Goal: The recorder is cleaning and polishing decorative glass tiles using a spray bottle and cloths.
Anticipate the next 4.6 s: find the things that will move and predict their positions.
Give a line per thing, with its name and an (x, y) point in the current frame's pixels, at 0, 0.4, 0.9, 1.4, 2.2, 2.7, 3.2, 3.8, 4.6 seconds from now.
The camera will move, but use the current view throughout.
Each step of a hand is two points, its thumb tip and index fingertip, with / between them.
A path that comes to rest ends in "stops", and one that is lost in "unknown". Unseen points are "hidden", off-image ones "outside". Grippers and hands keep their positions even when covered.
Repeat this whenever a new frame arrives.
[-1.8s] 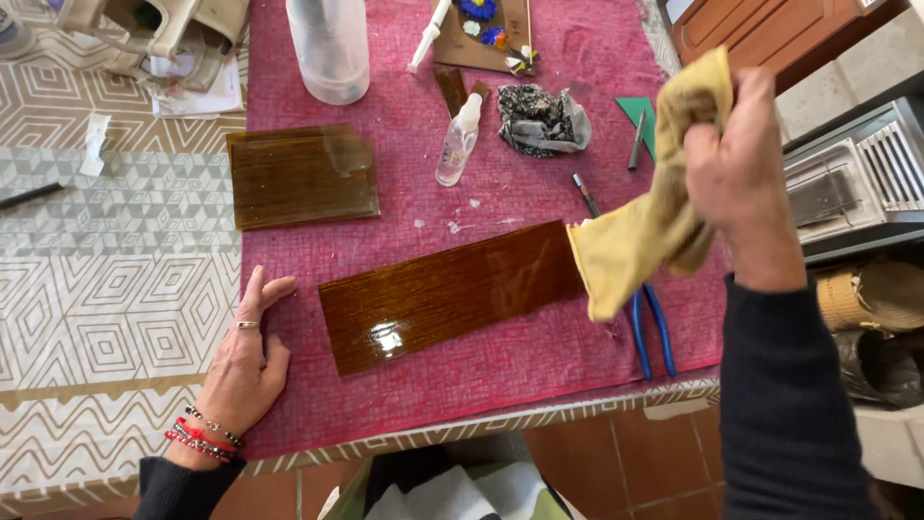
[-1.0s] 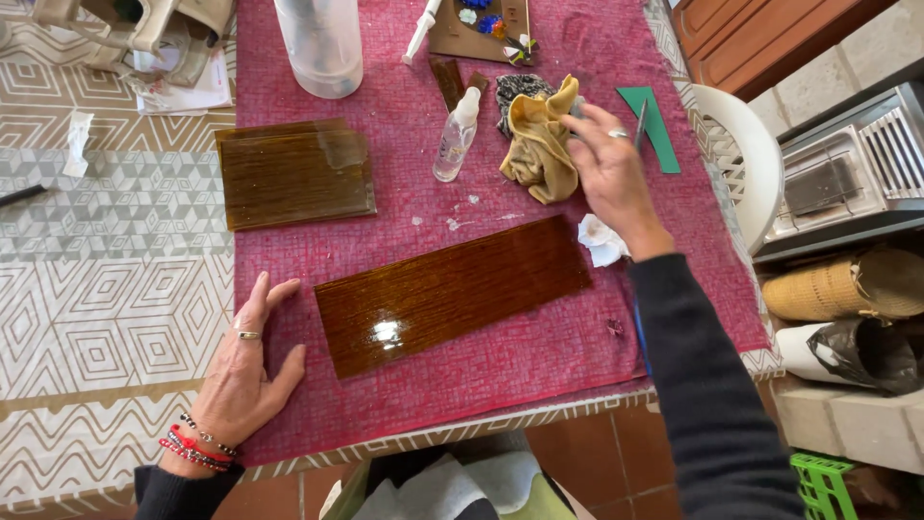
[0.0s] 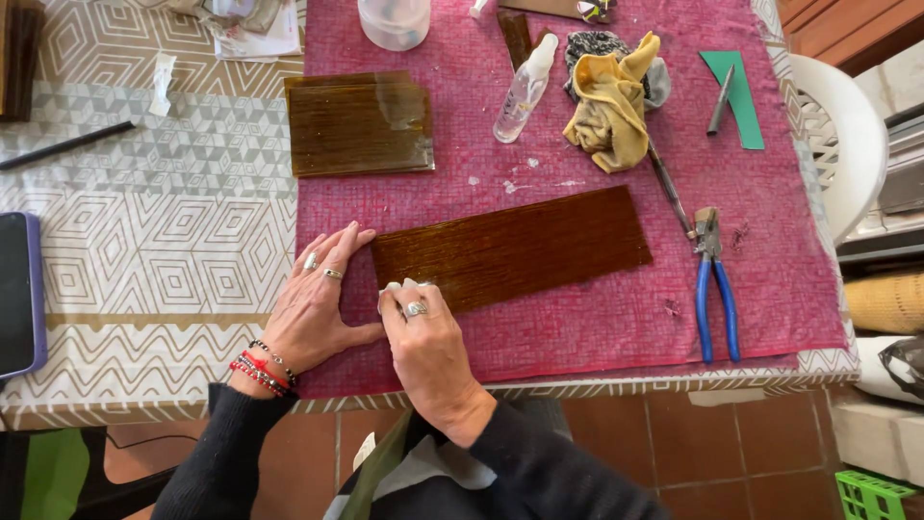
crumpled white tissue: (404, 287) (636, 244) (583, 250) (421, 284) (585, 206) (381, 246) (447, 220) (553, 215) (650, 222)
left hand: (390, 328)/(357, 219) (390, 330)/(353, 215) (388, 333)/(348, 216) (383, 332)/(349, 214) (387, 335)/(339, 214) (384, 338)/(326, 213) (386, 336)/(332, 214) (382, 335)/(338, 213) (385, 326)/(346, 208)
right hand: (406, 313)/(395, 286) (629, 251)/(622, 239) (580, 261)/(575, 248) (443, 298)/(426, 280) (585, 214)/(580, 208) (405, 249)/(396, 238) (458, 232)/(455, 221) (546, 229)/(539, 224) (645, 223)/(646, 213)

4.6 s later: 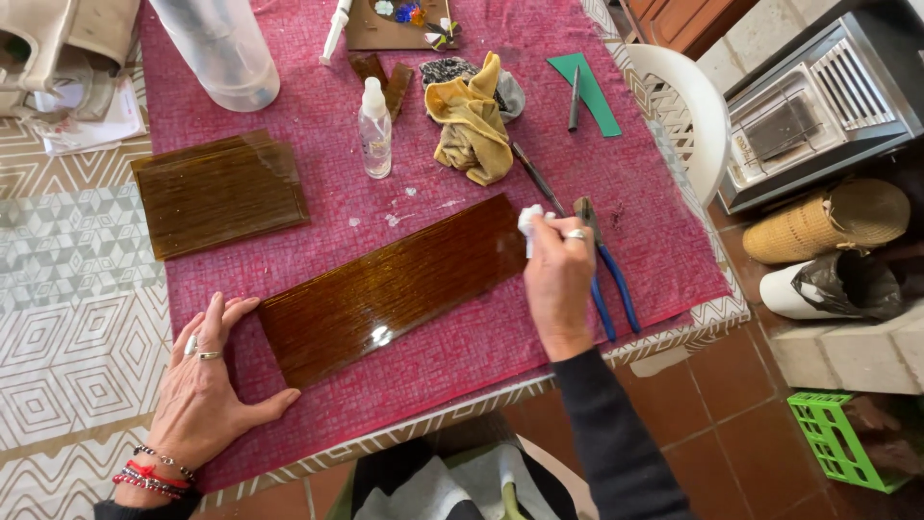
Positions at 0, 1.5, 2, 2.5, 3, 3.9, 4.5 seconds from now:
crumpled white tissue: (530, 224) (561, 225) stops
long amber glass strip: (396, 289) (393, 283) (251, 325) (69, 338) (39, 329) (28, 321) (25, 333)
left hand: (294, 392)/(217, 285) (282, 388)/(203, 294) outside (48, 362)/(41, 333) outside (76, 277)/(18, 246) (236, 260)/(216, 152)
right hand: (525, 226)/(523, 216) (518, 224)/(519, 203) (426, 298)/(407, 279) (242, 394)/(242, 356) (272, 400)/(261, 375) (318, 380)/(311, 376) (404, 398)/(394, 397)

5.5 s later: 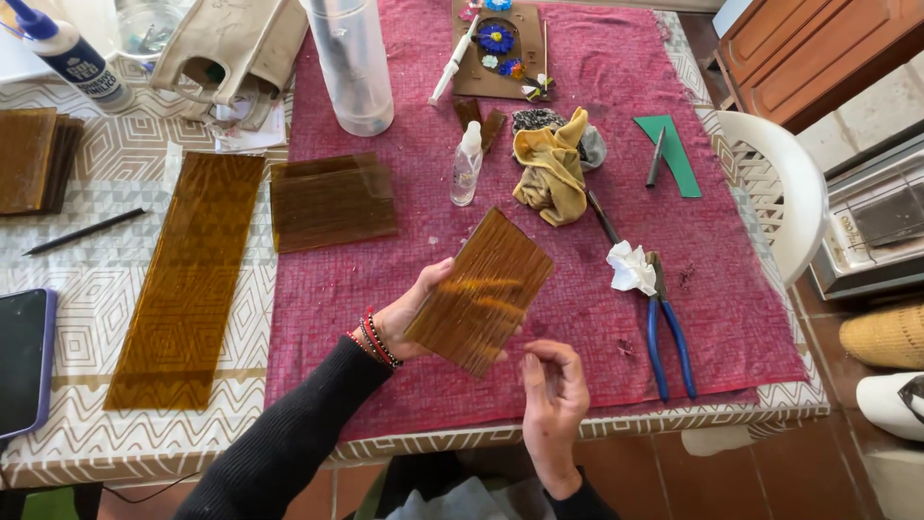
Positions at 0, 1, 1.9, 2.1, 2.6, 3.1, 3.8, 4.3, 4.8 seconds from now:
small clear spray bottle: (466, 165) (466, 165) (566, 313) (563, 312) (587, 306) (561, 309) (516, 320) (508, 287) (575, 286)
left hand: (453, 266)/(508, 282) (378, 276)/(383, 252) (344, 251)/(346, 232) (339, 251)/(340, 232) (321, 249)/(322, 227) (299, 248)/(305, 222) (297, 246)/(302, 221) (298, 247)/(303, 224) (304, 249)/(310, 228)
right hand: (530, 356)/(531, 352) (462, 180)/(511, 112) (527, 294)/(525, 249) (527, 291)/(527, 254) (555, 280)/(559, 239) (529, 289)/(529, 248) (500, 332)/(492, 292) (496, 301)/(489, 260) (550, 274)/(559, 229)

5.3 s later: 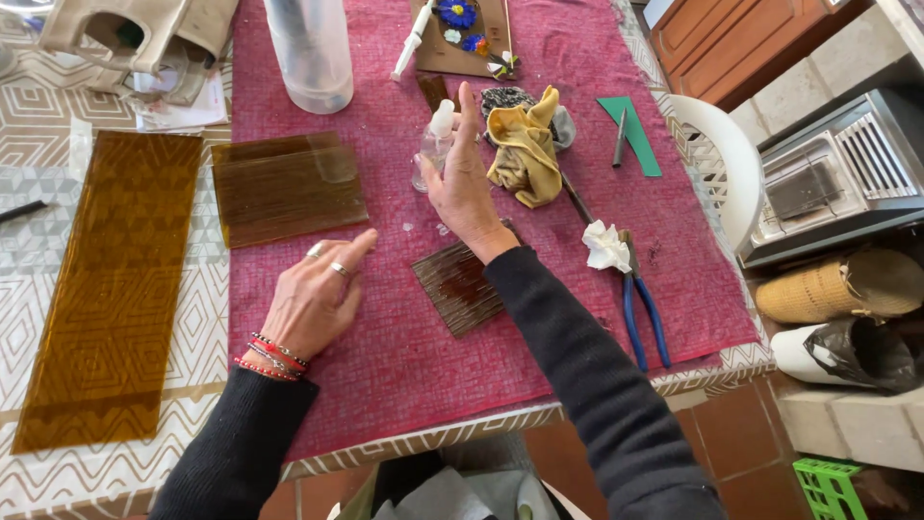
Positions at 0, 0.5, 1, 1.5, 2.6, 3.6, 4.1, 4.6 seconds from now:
yellow cloth: (524, 150) (517, 147) (663, 136) (559, 254) (520, 284) (496, 286) (501, 242) (521, 277)
left hand: (355, 276)/(368, 230) (416, 331)/(415, 268) (413, 336)/(423, 284) (407, 320)/(418, 288) (402, 319)/(415, 301) (387, 311)/(404, 296) (392, 320)/(412, 301) (394, 320)/(414, 302)
right hand: (425, 161)/(473, 86) (510, 187)/(530, 113) (610, 154)/(637, 118) (523, 252)/(559, 245) (457, 279)/(458, 263) (440, 289)/(441, 275) (480, 243)/(483, 240) (464, 280)/(458, 271)

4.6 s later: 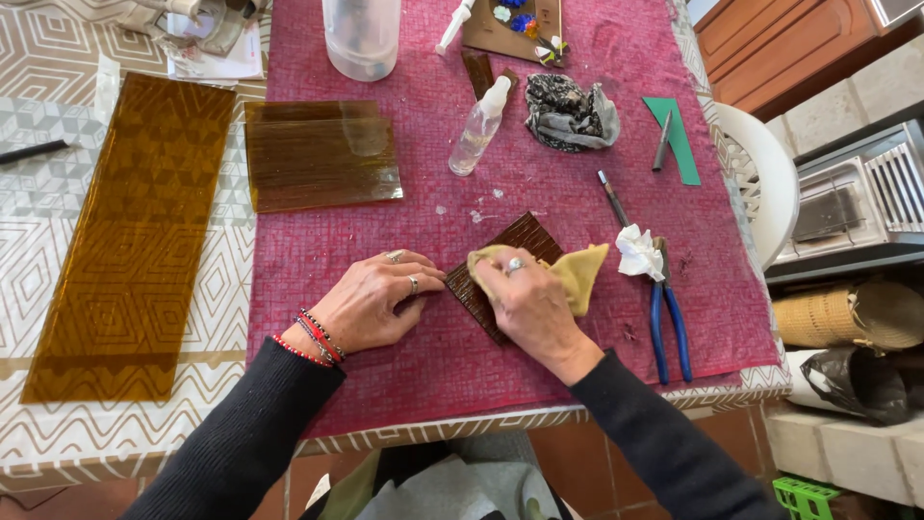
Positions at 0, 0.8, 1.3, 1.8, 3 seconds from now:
yellow cloth: (556, 272) (552, 272) (589, 320) (574, 307) (539, 250)
right hand: (493, 268)/(486, 258) (532, 285)/(533, 280) (537, 304)/(536, 305) (534, 291)/(532, 288) (514, 251)/(512, 247)

